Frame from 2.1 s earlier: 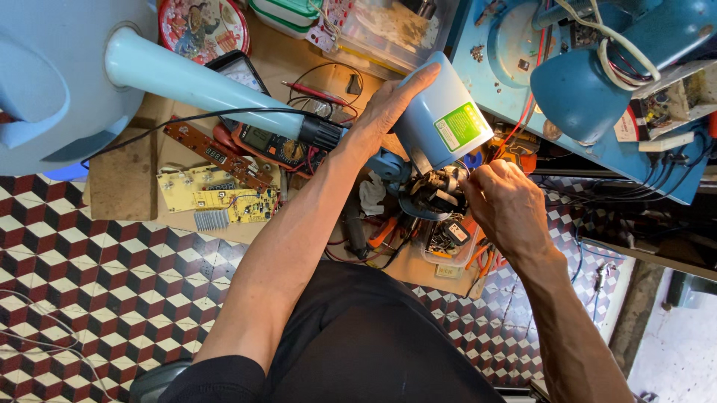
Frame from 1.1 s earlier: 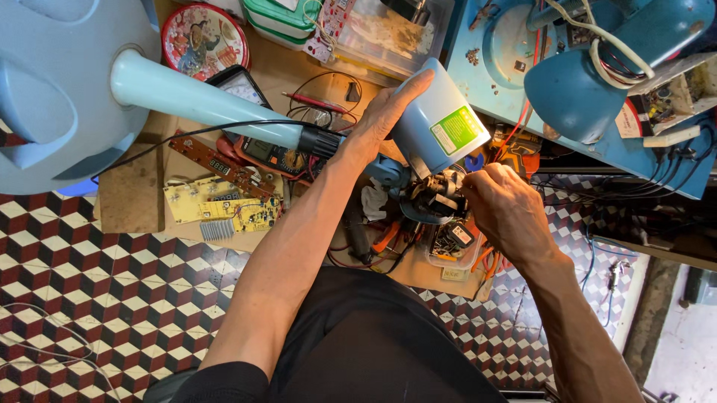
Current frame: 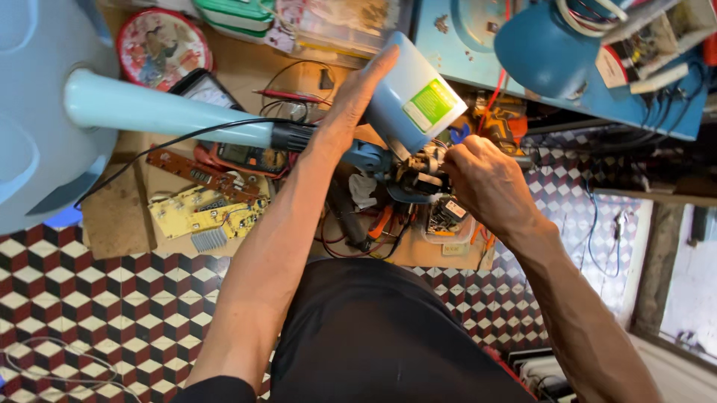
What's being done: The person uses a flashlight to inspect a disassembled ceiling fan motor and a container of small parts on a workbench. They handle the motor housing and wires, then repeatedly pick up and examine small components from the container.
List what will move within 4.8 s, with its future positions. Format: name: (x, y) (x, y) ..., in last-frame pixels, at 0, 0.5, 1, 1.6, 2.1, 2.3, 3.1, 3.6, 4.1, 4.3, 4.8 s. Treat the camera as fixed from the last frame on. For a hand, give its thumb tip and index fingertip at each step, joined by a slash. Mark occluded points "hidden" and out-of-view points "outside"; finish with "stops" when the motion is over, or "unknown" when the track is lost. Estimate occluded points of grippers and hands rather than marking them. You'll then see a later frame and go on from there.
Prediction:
light blue motor cover with green label: (410, 96) (407, 95) (407, 98) (412, 98) (425, 83) stops
black flashlight with gold rim: (449, 213) (449, 213) (449, 213) (449, 213) (449, 213) (449, 213) (460, 215) (495, 221) (556, 239) (575, 235) (584, 229)
left hand: (389, 60)/(393, 58) (392, 53)/(375, 58) (397, 46)/(377, 58) (399, 60)/(379, 63) (432, 165)/(439, 148) (462, 194)/(475, 166) (481, 184)/(484, 168) (482, 173)/(478, 154) (463, 198)/(447, 192) (465, 219)/(452, 214) (471, 200)/(461, 184)
right hand: (446, 166)/(454, 164) (444, 164)/(445, 154) (445, 174)/(437, 155) (446, 169)/(448, 157) (463, 186)/(461, 159) (512, 218)/(522, 193) (448, 223)/(461, 199) (506, 232)/(494, 214) (575, 246)/(556, 230) (595, 245)/(576, 223) (605, 239)/(585, 222)

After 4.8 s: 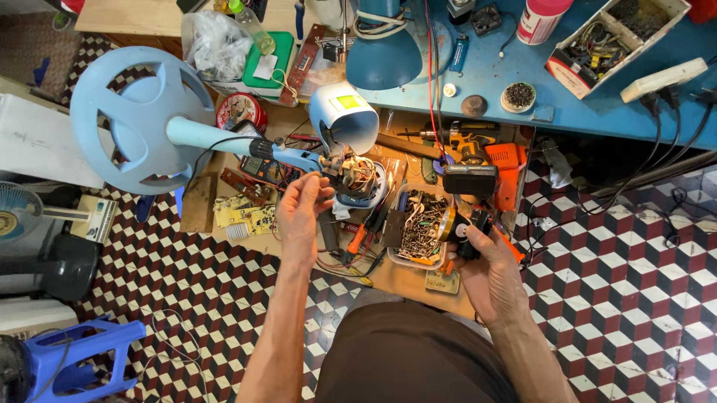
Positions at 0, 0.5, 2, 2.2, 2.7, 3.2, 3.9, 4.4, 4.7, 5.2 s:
black flashlight with gold rim: (467, 228) (477, 228) (481, 300) (479, 316) (451, 307) (458, 265) (470, 260) (476, 262) stops
left hand: (311, 183)/(316, 177) (302, 146)/(307, 149) (394, 259)/(397, 259) (385, 265)/(387, 259) (402, 271)/(407, 270) (420, 269)/(417, 258) (425, 266)/(420, 269) (425, 265)/(419, 267) (426, 266)/(421, 266) (430, 263)/(427, 261)
right hand: (471, 230)/(467, 220) (462, 235)/(490, 222) (463, 308)/(498, 290) (460, 317)/(497, 310) (434, 307)/(466, 297) (450, 275)/(462, 244) (463, 273)/(470, 240) (467, 275)/(476, 242) stops

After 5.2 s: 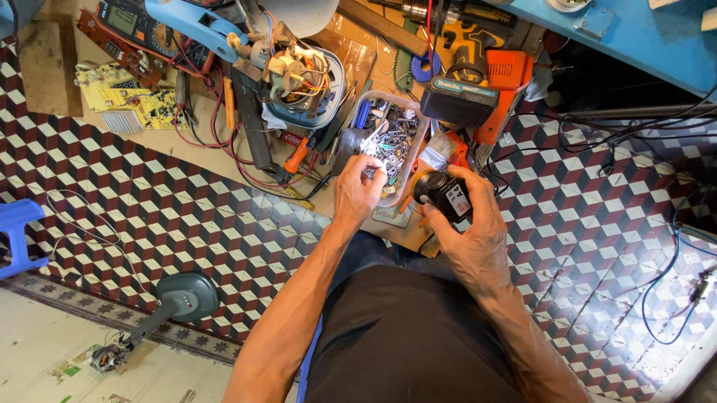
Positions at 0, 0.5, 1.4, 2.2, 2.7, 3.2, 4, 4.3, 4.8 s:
black flashlight with gold rim: (445, 195) (421, 153) (298, 106) (77, 60) (108, 70) (143, 87) (197, 117) (336, 194) (383, 232)
left hand: (382, 173)/(379, 169) (397, 184)/(396, 186) (306, 174)/(323, 168) (131, 40)/(152, 21) outside (157, 7)/outside (161, 25)/(157, 3) (171, 44)/(167, 14) (291, 197)/(293, 180)
right hand: (425, 209)/(451, 170) (416, 158)/(431, 139) (282, 128)/(325, 93) (75, 75)/outside (93, 85)/(100, 9) (122, 100)/(144, 29) (176, 127)/(205, 68) (311, 188)/(354, 164) (361, 231)/(402, 211)

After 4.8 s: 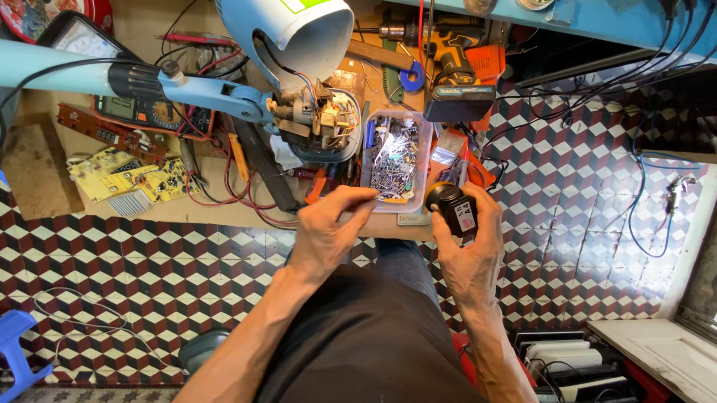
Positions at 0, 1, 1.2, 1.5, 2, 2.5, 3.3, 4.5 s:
black flashlight with gold rim: (453, 209) (461, 197) stops
left hand: (371, 204)/(369, 190) (391, 192)/(391, 181) (395, 200)/(395, 181) (391, 199)/(388, 173) (400, 194)/(387, 177) (406, 194)/(392, 177) (386, 163)/(381, 151) (380, 196)/(378, 194)
right hand: (433, 215)/(464, 188) (454, 211)/(467, 177) stops

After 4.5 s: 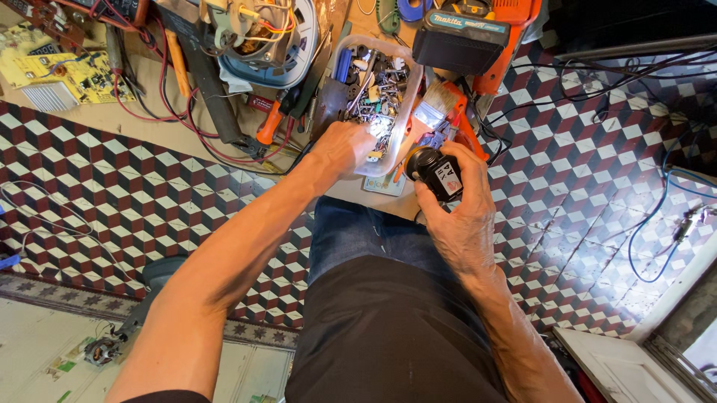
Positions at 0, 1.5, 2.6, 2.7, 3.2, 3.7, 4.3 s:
left hand: (362, 150)/(361, 148) (372, 117)/(372, 112) (370, 141)/(370, 141) (369, 142)/(369, 142) (363, 145)/(368, 145) (375, 140)/(377, 137) (366, 137)/(374, 130)
right hand: (419, 185)/(449, 147) (413, 194)/(432, 156) (416, 194)/(437, 156) (415, 195)/(438, 157) (417, 195)/(439, 157) (424, 190)/(451, 154) (422, 183)/(445, 140)

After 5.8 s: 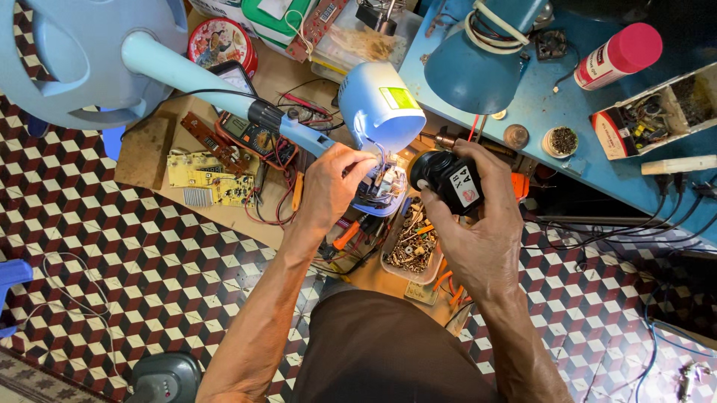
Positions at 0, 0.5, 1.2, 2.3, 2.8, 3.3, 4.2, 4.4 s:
black flashlight with gold rim: (448, 180) (462, 183) (467, 200) (469, 217) (471, 218) (488, 242) (412, 191) (396, 147)
left hand: (371, 163)/(370, 157) (372, 158)/(370, 154) (378, 158)/(376, 152) (378, 162)/(377, 155) (375, 165)/(378, 156) (375, 162)/(379, 152) (349, 143)/(358, 135) (350, 147)/(358, 140)
right hand: (428, 195)/(461, 147) (443, 197)/(474, 155) (446, 212)/(478, 172) (445, 230)/(477, 193) (446, 228)/(480, 193) (472, 243)/(496, 226) (392, 198)/(428, 165) (375, 158)/(408, 115)

